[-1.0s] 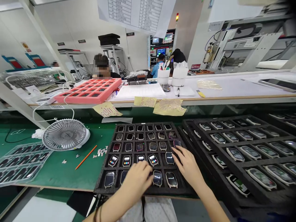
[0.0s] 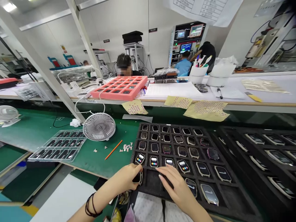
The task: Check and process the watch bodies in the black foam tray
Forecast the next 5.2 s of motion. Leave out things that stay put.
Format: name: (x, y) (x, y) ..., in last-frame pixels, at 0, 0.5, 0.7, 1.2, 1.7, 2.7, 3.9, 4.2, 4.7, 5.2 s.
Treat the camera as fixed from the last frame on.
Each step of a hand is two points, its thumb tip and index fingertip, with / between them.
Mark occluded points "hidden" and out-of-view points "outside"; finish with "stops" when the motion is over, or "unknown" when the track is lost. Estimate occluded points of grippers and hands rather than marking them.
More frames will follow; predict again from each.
silver smartwatch body: (138, 177) (145, 169) (150, 170) (156, 167) (156, 163) (159, 156) (163, 161) (161, 161) (160, 163) (158, 166)
silver smartwatch body: hidden hidden hidden (154, 167) (153, 163) (156, 156) (159, 160) (158, 161) (155, 163) (154, 165)
left hand: (135, 181)/(141, 174) (143, 181)/(145, 169) (139, 157)/(137, 151) (129, 148)/(130, 149) (129, 150)/(130, 150) (136, 146)/(137, 146) (135, 156)/(136, 156) (139, 153)/(141, 155) (148, 157)/(151, 157) (152, 160)/(156, 158)
right hand: (161, 178)/(154, 170) (143, 169)/(141, 160) (149, 164)/(146, 157) (158, 160)/(152, 154) (159, 156)/(154, 150) (163, 152)/(161, 146) (166, 155)/(163, 148) (165, 156)/(161, 148) (163, 159)/(159, 149) (163, 160)/(157, 150)

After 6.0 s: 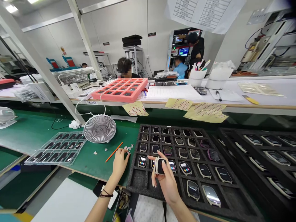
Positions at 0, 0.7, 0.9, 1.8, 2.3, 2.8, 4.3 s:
silver smartwatch body: (161, 166) (159, 165) (158, 166) (164, 160) (168, 172) (197, 186) (229, 180)
silver smartwatch body: (157, 166) hidden hidden hidden hidden (203, 188) (237, 184)
left hand: (128, 153)/(128, 153) (152, 160)/(154, 156) (152, 160)/(153, 155) (160, 170)/(160, 154) (163, 176)/(171, 164) (191, 188)/(202, 176) (218, 209)/(217, 191)
right hand: (163, 160)/(158, 151) (162, 163)/(159, 151) (162, 163)/(159, 152) (165, 157)/(168, 145) (166, 169)/(170, 152) (202, 189)/(191, 175) (233, 185)/(224, 173)

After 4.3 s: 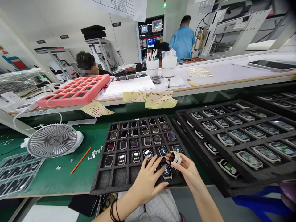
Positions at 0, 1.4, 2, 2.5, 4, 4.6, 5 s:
orange stick tool: (81, 160) (81, 160) (81, 160) (81, 160) (81, 160) (81, 160) (85, 155)
silver smartwatch body: (173, 158) (193, 158) (196, 161) (187, 161) (124, 178) stops
silver smartwatch body: (178, 160) (201, 162) (206, 166) (194, 166) (127, 174) (121, 177) (123, 179)
left hand: (166, 185)/(167, 169) (180, 164)/(180, 150) (167, 163)/(167, 148) (157, 166)/(161, 153) (120, 184)/(127, 176) (85, 161)/(89, 158) (80, 162)/(83, 161)
right hand: (173, 162)/(171, 153) (193, 161)/(191, 151) (197, 164)/(195, 154) (186, 164)/(185, 155) (132, 174)/(130, 167) (129, 178)/(127, 174) (112, 169)/(112, 167)

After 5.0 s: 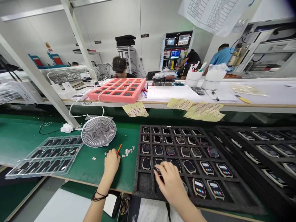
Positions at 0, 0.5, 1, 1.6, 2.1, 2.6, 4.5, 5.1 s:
orange stick tool: (118, 150) (128, 160) (151, 169) (150, 169) (129, 159) (127, 159) hidden (165, 166)
silver smartwatch body: (146, 163) (146, 163) (157, 164) (156, 165) (152, 159) (147, 161) stops
silver smartwatch body: (159, 162) hidden hidden hidden hidden (158, 160) (167, 160) (172, 161)
left hand: (115, 155)/(116, 155) (126, 162)/(129, 167) (148, 173)/(150, 183) (148, 171)/(149, 182) (134, 158)/(132, 167) (132, 160)/(127, 169) unknown
right hand: (158, 171)/(155, 168) (143, 163)/(144, 162) (153, 154)/(154, 159) (152, 153)/(152, 159) (151, 153)/(149, 152) (151, 158)/(149, 155) (167, 152)/(164, 152) (170, 150)/(169, 153)

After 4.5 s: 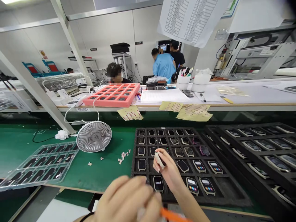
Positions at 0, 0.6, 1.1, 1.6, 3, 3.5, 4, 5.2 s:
orange stick tool: hidden (157, 166) (151, 159) (126, 153) (152, 188) (167, 169) (167, 166) (152, 159)
right hand: (159, 153)/(156, 153) (161, 150)/(161, 154) (159, 152)/(160, 158) (155, 158)/(153, 158) (172, 154)/(168, 154) (171, 154)/(170, 158) (169, 154)/(172, 165) (178, 160)/(177, 160)

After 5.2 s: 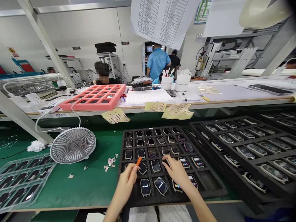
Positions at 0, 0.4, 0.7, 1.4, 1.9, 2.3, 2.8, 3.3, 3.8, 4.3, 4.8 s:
orange stick tool: (138, 163) (160, 170) (160, 170) (160, 170) (153, 164) (111, 163) (147, 191) (141, 197) (143, 195) (161, 181) (173, 172)
silver smartwatch body: (166, 163) (165, 164) (165, 165) (164, 167) (159, 166) (169, 161) (168, 165) (167, 165) (171, 164) (171, 164) hidden
silver smartwatch body: (184, 162) (184, 162) (184, 162) (184, 162) (184, 162) (184, 162) (184, 162) (184, 162) (184, 162) (180, 160) (179, 169)
left hand: (132, 165)/(135, 168) (159, 171)/(161, 182) (159, 171)/(161, 183) (159, 171)/(159, 184) (158, 165)/(157, 174) (116, 161)/(114, 168) (143, 195)/(149, 189) (139, 203)/(146, 195) (141, 200)/(148, 191) (161, 185)/(166, 195) (173, 173)/(173, 185)
right hand: (164, 161)/(163, 160) (163, 155)/(162, 157) (161, 156)/(161, 158) (161, 157)/(161, 163) (159, 158)/(158, 160) (167, 158)/(166, 161) (165, 192)/(157, 180) (168, 167)/(165, 164) (184, 157)/(183, 155) (176, 158)/(174, 156) (175, 158)/(175, 164)

